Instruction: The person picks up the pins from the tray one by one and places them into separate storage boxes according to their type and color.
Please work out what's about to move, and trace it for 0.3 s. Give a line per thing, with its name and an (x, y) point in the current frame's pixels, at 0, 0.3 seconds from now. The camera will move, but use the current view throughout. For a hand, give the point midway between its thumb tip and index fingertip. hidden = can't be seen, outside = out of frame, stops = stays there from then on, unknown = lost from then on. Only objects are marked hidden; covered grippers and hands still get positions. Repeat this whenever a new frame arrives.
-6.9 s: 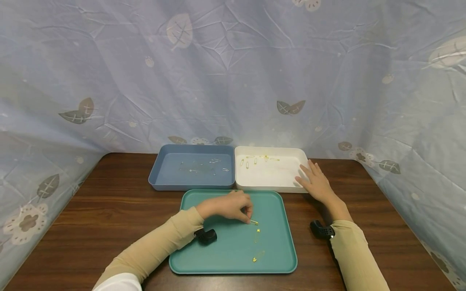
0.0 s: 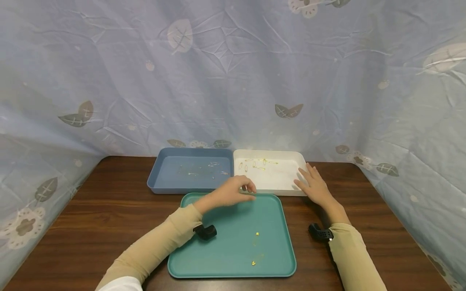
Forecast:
left hand: (255, 196) (257, 215)

